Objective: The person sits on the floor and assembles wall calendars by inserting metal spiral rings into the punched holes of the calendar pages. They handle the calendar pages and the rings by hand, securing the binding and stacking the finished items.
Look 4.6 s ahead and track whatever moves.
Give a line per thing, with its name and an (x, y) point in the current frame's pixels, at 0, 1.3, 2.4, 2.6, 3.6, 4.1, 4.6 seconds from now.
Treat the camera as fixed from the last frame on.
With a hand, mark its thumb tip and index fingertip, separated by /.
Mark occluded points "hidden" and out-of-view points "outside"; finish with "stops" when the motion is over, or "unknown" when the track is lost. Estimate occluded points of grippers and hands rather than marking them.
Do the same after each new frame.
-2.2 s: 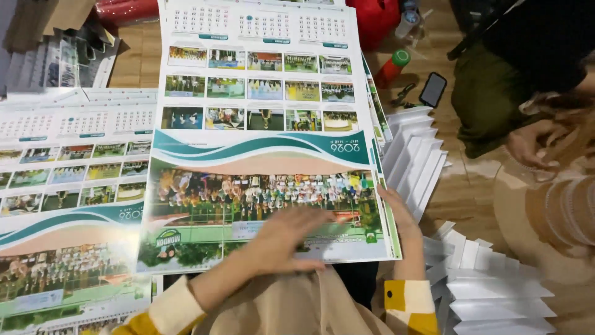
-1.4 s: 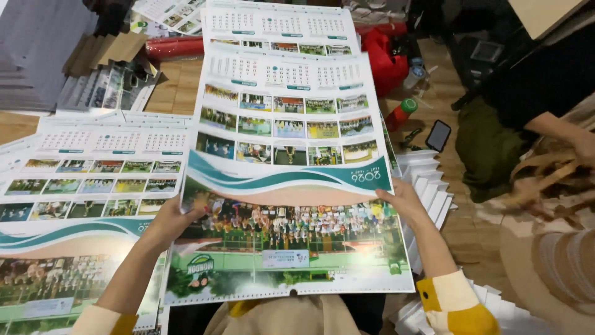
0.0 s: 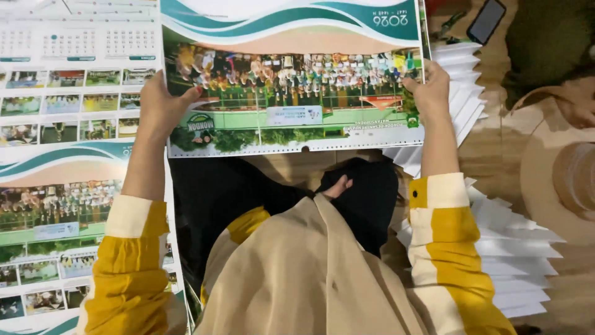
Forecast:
2026 wall calendar with green cover: (293, 61) (302, 64) (294, 63) (299, 69) (294, 73) stops
left hand: (200, 87)/(180, 77) (196, 159)/(169, 119) (195, 159)/(168, 120) stops
right hand: (404, 77)/(416, 62) (405, 146)/(419, 129) (414, 140)/(419, 137) (423, 140)/(418, 139) (408, 146)/(417, 139) (484, 195)/(488, 192) (490, 244)/(485, 246)

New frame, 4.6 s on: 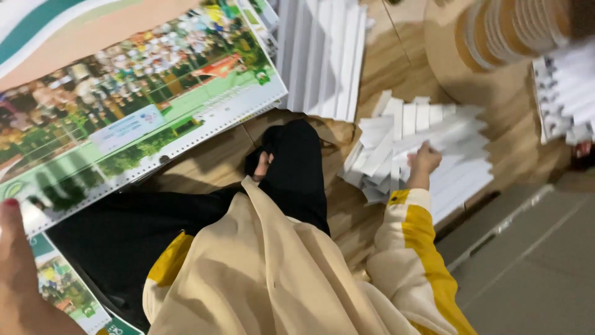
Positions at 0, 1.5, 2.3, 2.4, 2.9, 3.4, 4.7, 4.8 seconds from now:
2026 wall calendar with green cover: (125, 84) (44, 84) (44, 84) (44, 84) (55, 89) (62, 112) (78, 102) (75, 104)
metal spiral binding ring: hidden (264, 145) (246, 141) (254, 134) (245, 124) (243, 127) (247, 128) (247, 130)
left hand: (38, 204)/(9, 226) (256, 175)/(250, 164) (222, 151)/(220, 151) (222, 147)/(223, 148) (211, 138)/(215, 147) (211, 139)/(215, 148) (209, 147)/(210, 151) (208, 146)/(210, 150)
right hand: (427, 145)/(425, 147) (257, 157)/(253, 140) (281, 118)/(272, 116) (284, 113)/(278, 114) (273, 102)/(278, 112) (274, 104)/(277, 112) (277, 110)/(283, 120) (278, 112)/(282, 121)

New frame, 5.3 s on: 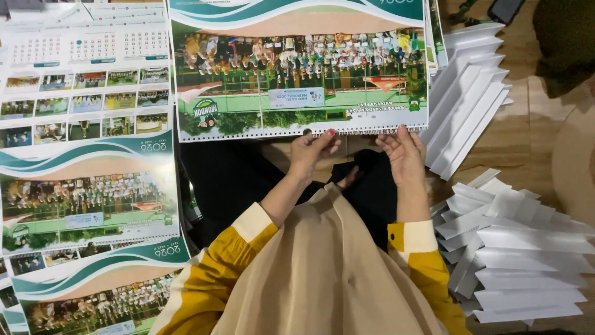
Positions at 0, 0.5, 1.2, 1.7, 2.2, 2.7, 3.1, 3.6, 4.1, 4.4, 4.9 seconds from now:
2026 wall calendar with green cover: (300, 61) (297, 62) (297, 60) (297, 59) (293, 57) (294, 63) (294, 64) (294, 63) (301, 63) (317, 65) (314, 51)
metal spiral binding ring: (367, 131) (365, 133) (363, 132) (369, 133) (361, 132) (360, 134) (360, 134) (360, 133) (370, 127) (383, 112) (382, 110)
left hand: (333, 131)/(332, 138) (332, 126)/(324, 136) (331, 127)/(319, 134) (331, 127)/(326, 134) (330, 127)/(327, 136) (334, 130)/(322, 137) (335, 132)/(318, 140) (337, 128)/(325, 144) (337, 127)/(328, 134) (348, 114)/(340, 123) (332, 121)/(332, 129)
right hand: (402, 128)/(400, 135) (396, 128)/(394, 137) (394, 127)/(393, 134) (399, 129)/(398, 137) (391, 126)/(390, 134) (384, 128)/(386, 135) (380, 129)/(382, 133) (388, 126)/(387, 135) (420, 135)/(415, 137) (527, 232)/(526, 230) (507, 244)/(507, 255)

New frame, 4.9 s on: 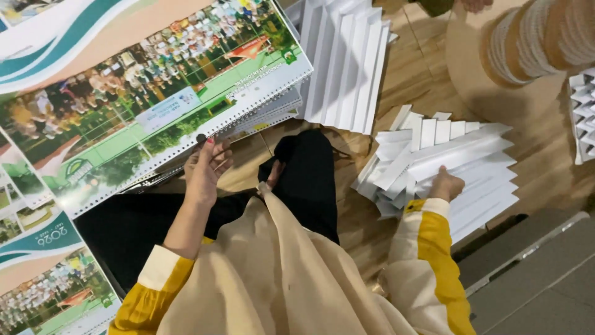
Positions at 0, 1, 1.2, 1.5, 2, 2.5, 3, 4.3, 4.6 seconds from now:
2026 wall calendar with green cover: (144, 79) (148, 76) (148, 76) (148, 76) (148, 76) (141, 70) (140, 67) (134, 72) (134, 71)
metal spiral binding ring: hidden (254, 152) (239, 157) (209, 163) (172, 176) (150, 173) stops
left hand: (212, 139)/(221, 143) (229, 166)/(229, 157) (199, 178)/(201, 175) (178, 194)/(181, 189) (128, 200)/(133, 193) (109, 193)/(118, 196) (110, 191)/(120, 197) (106, 194)/(111, 197) (105, 194)/(110, 198)
right hand: (443, 169)/(447, 179) (244, 163)/(240, 156) (242, 158)/(236, 150) (233, 152)/(226, 150) (200, 155)/(198, 154) (170, 151)/(183, 160) (172, 150)/(185, 161) (179, 157)/(184, 167) (175, 153)/(184, 164)

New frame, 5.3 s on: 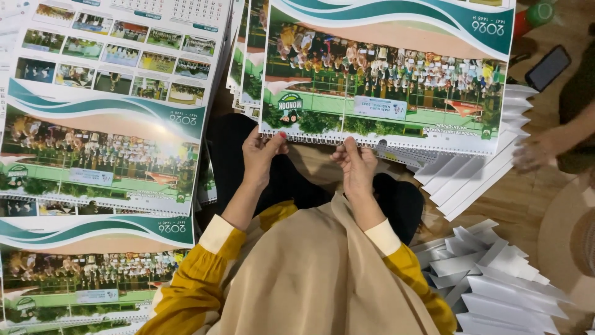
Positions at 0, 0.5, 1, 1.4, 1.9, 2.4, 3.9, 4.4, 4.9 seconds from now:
2026 wall calendar with green cover: (387, 65) (387, 67) (352, 72) (315, 53) (97, 107) (88, 144) (94, 134) stops
metal spiral binding ring: (441, 150) (441, 150) (395, 170) (358, 164) (152, 176) (171, 179) (178, 185) stops
metal spiral binding ring: (318, 140) (319, 139) (271, 141) (228, 125) (43, 217) hidden (129, 262) stops
2026 wall calendar with green cover: (253, 56) (253, 56) (253, 56) (253, 56) (253, 56) (364, 48) (376, 16) (372, 51) outside
left hand: (284, 130)/(278, 131) (287, 131)/(284, 134) (302, 131)/(288, 140) (266, 120)/(256, 118) (55, 202)/(45, 214) (91, 208)/(68, 251) (390, 120)/(392, 93) (405, 102)/(398, 97) (400, 116)/(401, 107)
right hand: (350, 138)/(351, 146) (352, 139)/(362, 150) (459, 165)/(440, 159) (414, 155)/(412, 153) (406, 124)/(410, 114) (476, 118)/(483, 121) (476, 109)/(476, 106) (421, 100)/(421, 118) (408, 100)/(404, 93)

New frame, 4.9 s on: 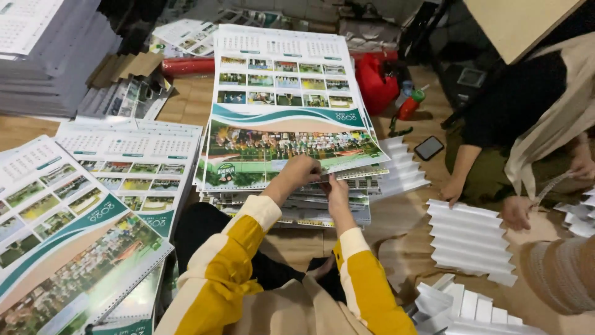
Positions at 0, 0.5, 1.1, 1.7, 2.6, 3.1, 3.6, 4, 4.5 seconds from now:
2026 wall calendar with green cover: (288, 112) (293, 115) (291, 137) (283, 126) (295, 135) (299, 122) (290, 138) (278, 148) (282, 147)
left hand: (319, 179)/(319, 174) (317, 182)/(317, 169) (317, 176)/(316, 171) (304, 105)/(306, 110) (325, 180)/(327, 171) (312, 111)/(319, 110) (316, 171)/(324, 167) (316, 165)/(332, 159) (316, 170)/(331, 165)
right hand: (332, 177)/(329, 175) (338, 173)/(341, 178) (342, 178)/(334, 184) (339, 183)/(332, 181) (338, 181)/(333, 185) (339, 180)/(335, 189) (353, 182)/(343, 181) (369, 194)/(371, 194) (357, 189)/(356, 190)

